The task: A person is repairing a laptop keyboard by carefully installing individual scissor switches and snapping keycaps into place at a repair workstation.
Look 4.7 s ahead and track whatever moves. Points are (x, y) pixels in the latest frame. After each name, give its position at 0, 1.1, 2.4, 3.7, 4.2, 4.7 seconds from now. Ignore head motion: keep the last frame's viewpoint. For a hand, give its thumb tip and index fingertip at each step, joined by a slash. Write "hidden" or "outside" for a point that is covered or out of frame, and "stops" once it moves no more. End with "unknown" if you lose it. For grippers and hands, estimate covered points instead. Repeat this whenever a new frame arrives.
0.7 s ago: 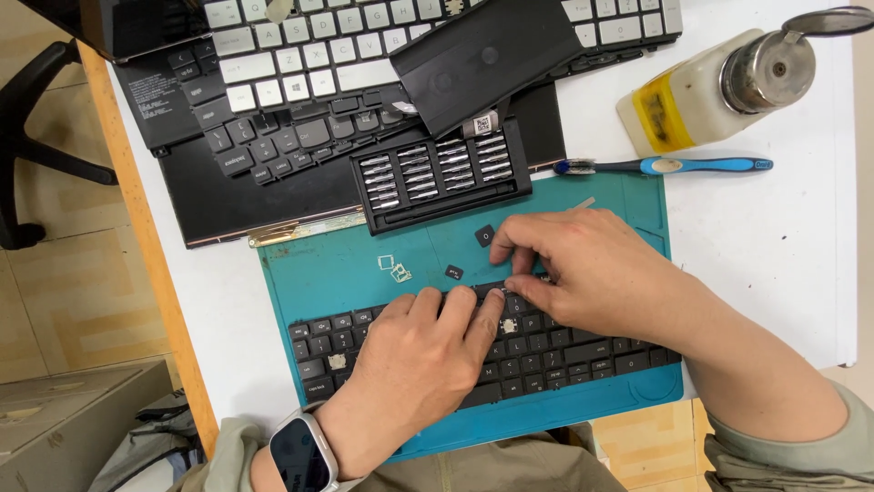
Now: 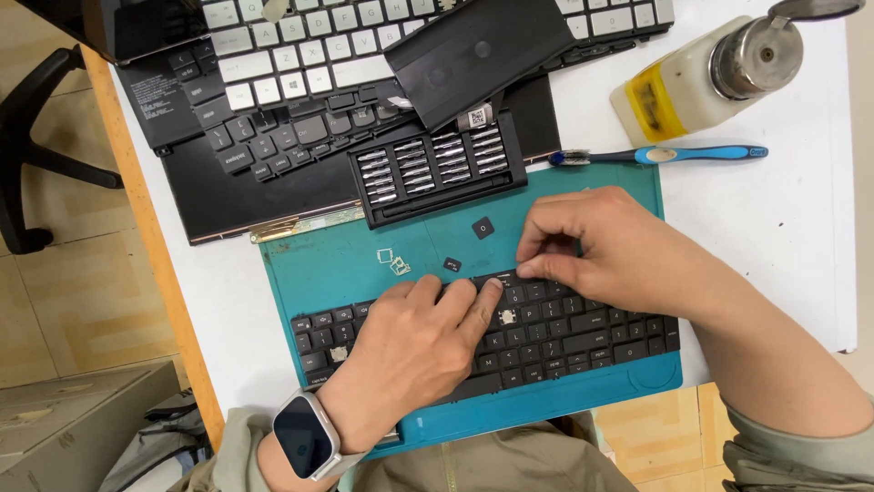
blue and black toothbrush: (658, 154) (658, 154) (658, 154) (658, 154) (659, 153) (655, 175)
left hand: (461, 312)/(498, 282) (479, 324)/(499, 291) (475, 316)/(497, 284) (360, 295)/(401, 276) (419, 309)/(430, 300) (447, 343)/(458, 345)
right hand: (523, 269)/(530, 265) (509, 276)/(519, 278) (510, 277)/(524, 281) (506, 279)/(535, 269) (688, 174)/(693, 145) (633, 197)/(622, 187)

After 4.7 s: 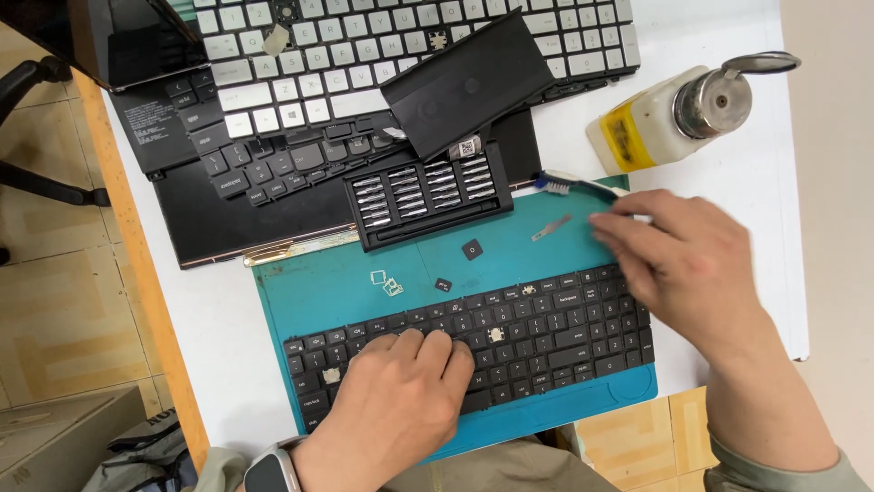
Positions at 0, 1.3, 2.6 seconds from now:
left hand: (438, 361)/(449, 362) (447, 355)/(454, 364) (495, 379)/(486, 390)
right hand: (609, 220)/(599, 211) (553, 243)/(552, 236) (538, 425)/(513, 386)

